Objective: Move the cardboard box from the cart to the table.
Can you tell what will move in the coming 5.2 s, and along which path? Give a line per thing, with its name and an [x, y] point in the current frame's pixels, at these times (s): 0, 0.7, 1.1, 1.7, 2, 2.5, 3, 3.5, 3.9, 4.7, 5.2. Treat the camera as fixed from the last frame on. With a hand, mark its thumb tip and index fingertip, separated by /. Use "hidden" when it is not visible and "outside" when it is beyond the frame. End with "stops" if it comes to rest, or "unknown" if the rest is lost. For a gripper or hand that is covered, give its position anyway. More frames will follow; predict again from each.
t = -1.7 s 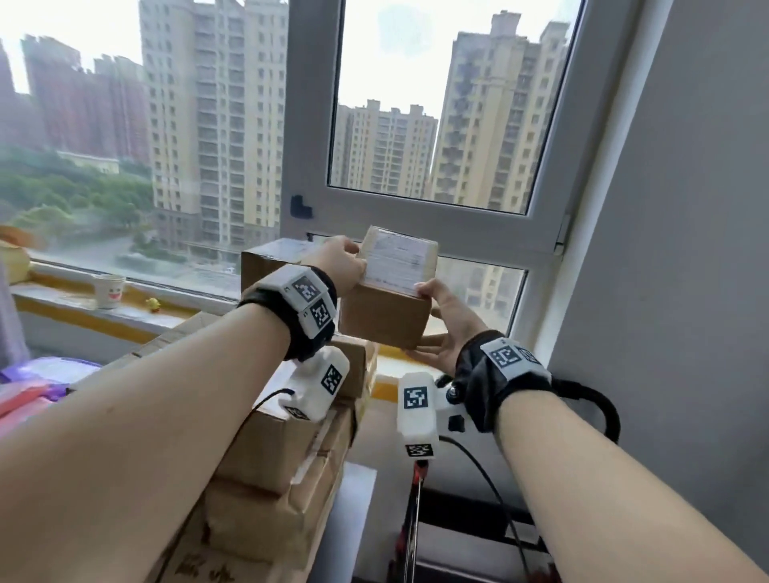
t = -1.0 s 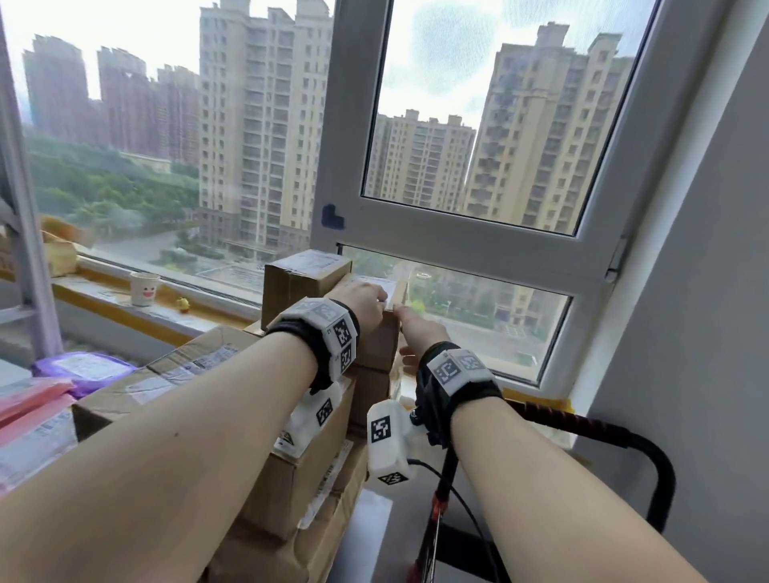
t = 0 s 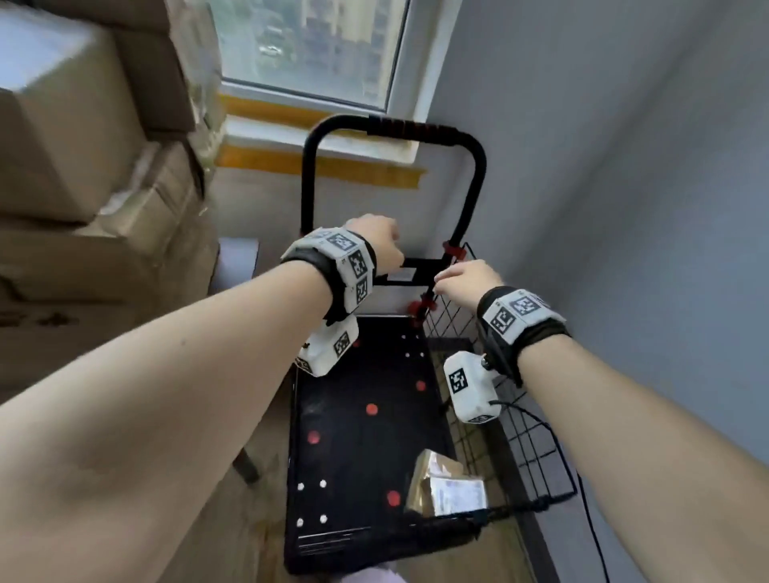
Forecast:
taped cardboard box with large shipping label: [457, 496] [457, 496] [457, 496] [434, 481] [419, 436] [413, 342] [362, 315] [264, 105] outside outside outside
left hand: [398, 255]/[398, 237] [419, 384]/[414, 382] [416, 432]/[415, 435] [412, 456]/[404, 468] [402, 408]/[393, 418] [404, 319]/[398, 322] [338, 266]/[326, 273] [161, 5]/[175, 55] outside outside outside
right hand: [436, 290]/[426, 287] [464, 417]/[467, 422] [453, 448]/[458, 459] [446, 453]/[456, 464] [427, 417]/[437, 428] [432, 340]/[433, 351] [408, 296]/[416, 312] [359, 136]/[366, 144] outside outside outside

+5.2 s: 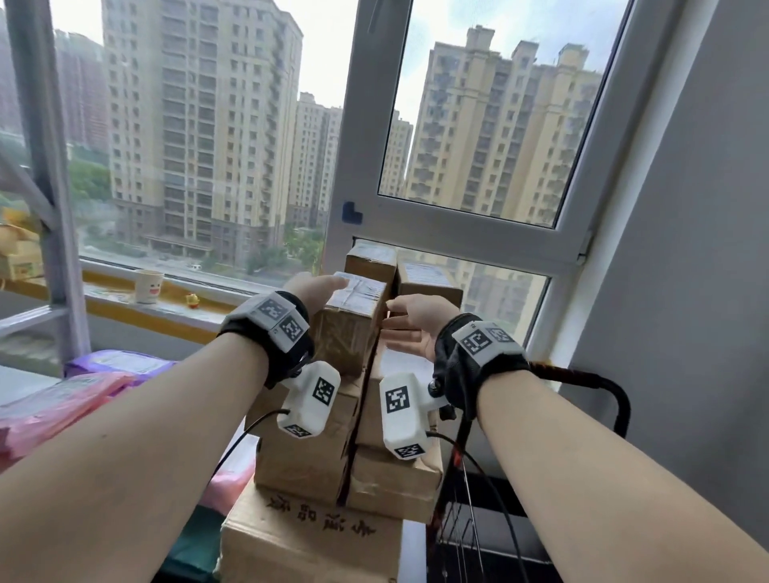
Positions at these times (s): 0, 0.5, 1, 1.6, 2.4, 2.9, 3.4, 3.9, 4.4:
left hand: [348, 278]/[327, 286] [468, 281]/[463, 257] [613, 424]/[607, 401] [616, 569]/[597, 553] outside outside outside outside outside
right hand: [387, 310]/[380, 317] [490, 327]/[478, 316] [654, 446]/[637, 425] outside outside outside outside outside outside

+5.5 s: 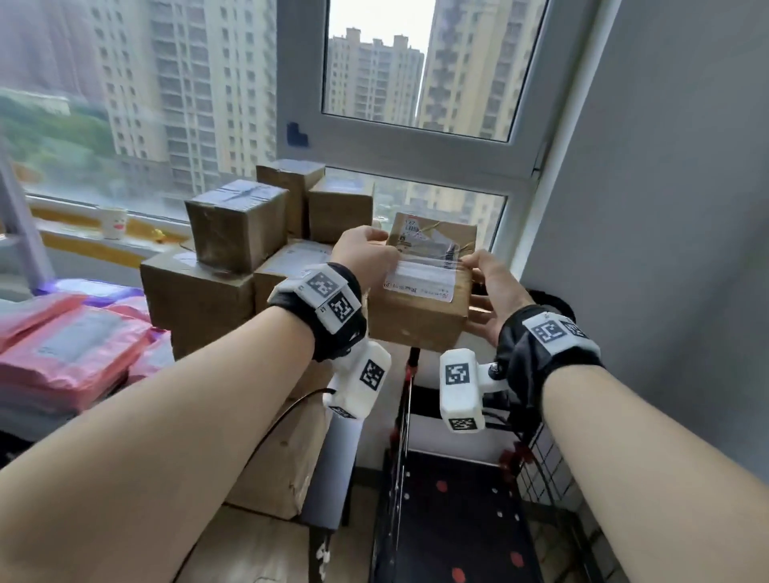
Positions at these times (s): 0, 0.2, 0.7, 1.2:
cardboard box with torn label: [423, 280] [398, 216] [322, 220] [303, 228]
left hand: [396, 249]/[391, 232] [366, 176]/[367, 171] [258, 169]/[237, 157] [239, 187]/[223, 186]
right hand: [455, 255]/[450, 271] [429, 192]/[422, 217] [349, 180]/[361, 219] [329, 193]/[355, 233]

